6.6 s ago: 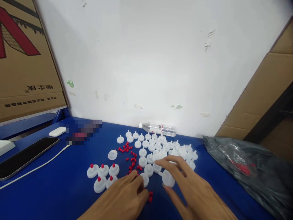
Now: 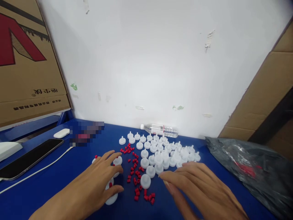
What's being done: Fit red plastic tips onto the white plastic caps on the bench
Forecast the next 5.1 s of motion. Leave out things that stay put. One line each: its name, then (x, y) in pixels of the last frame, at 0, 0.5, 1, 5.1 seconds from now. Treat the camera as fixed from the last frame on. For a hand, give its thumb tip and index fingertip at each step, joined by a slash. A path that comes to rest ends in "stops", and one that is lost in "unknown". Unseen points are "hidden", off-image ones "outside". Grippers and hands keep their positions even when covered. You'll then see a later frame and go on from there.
white plastic nozzle cap: (146, 181) (146, 181) (171, 183) hidden
white cap with red tip: (111, 196) (110, 191) (108, 187) (108, 187)
left hand: (117, 185)/(122, 174) (125, 183)/(133, 179) (146, 200)/(147, 199) (117, 148)/(125, 147)
right hand: (175, 179)/(162, 175) (149, 189)/(142, 178) (168, 183)/(168, 176) (190, 179)/(181, 168)

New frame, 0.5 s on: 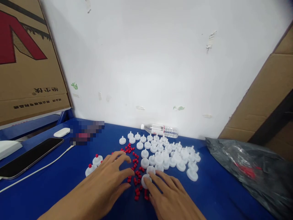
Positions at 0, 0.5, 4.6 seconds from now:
white plastic nozzle cap: (146, 181) (172, 184) hidden
left hand: (126, 183)/(133, 179) (146, 201)/(147, 199) (118, 148)/(126, 147)
right hand: (150, 189)/(143, 178) (169, 183)/(169, 177) (191, 180)/(182, 168)

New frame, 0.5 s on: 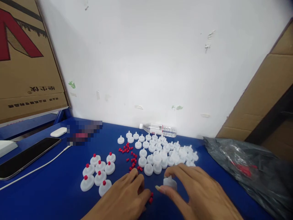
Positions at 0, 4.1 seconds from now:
left hand: (144, 200)/(145, 198) (116, 147)/(124, 147)
right hand: (166, 182)/(167, 176) (188, 179)/(179, 168)

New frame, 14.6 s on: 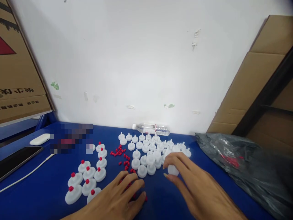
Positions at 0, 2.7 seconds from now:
white plastic nozzle cap: (173, 170) (153, 203)
left hand: (144, 199)/(146, 193) (132, 198)/(145, 208)
right hand: (172, 172)/(164, 169) (154, 209)/outside

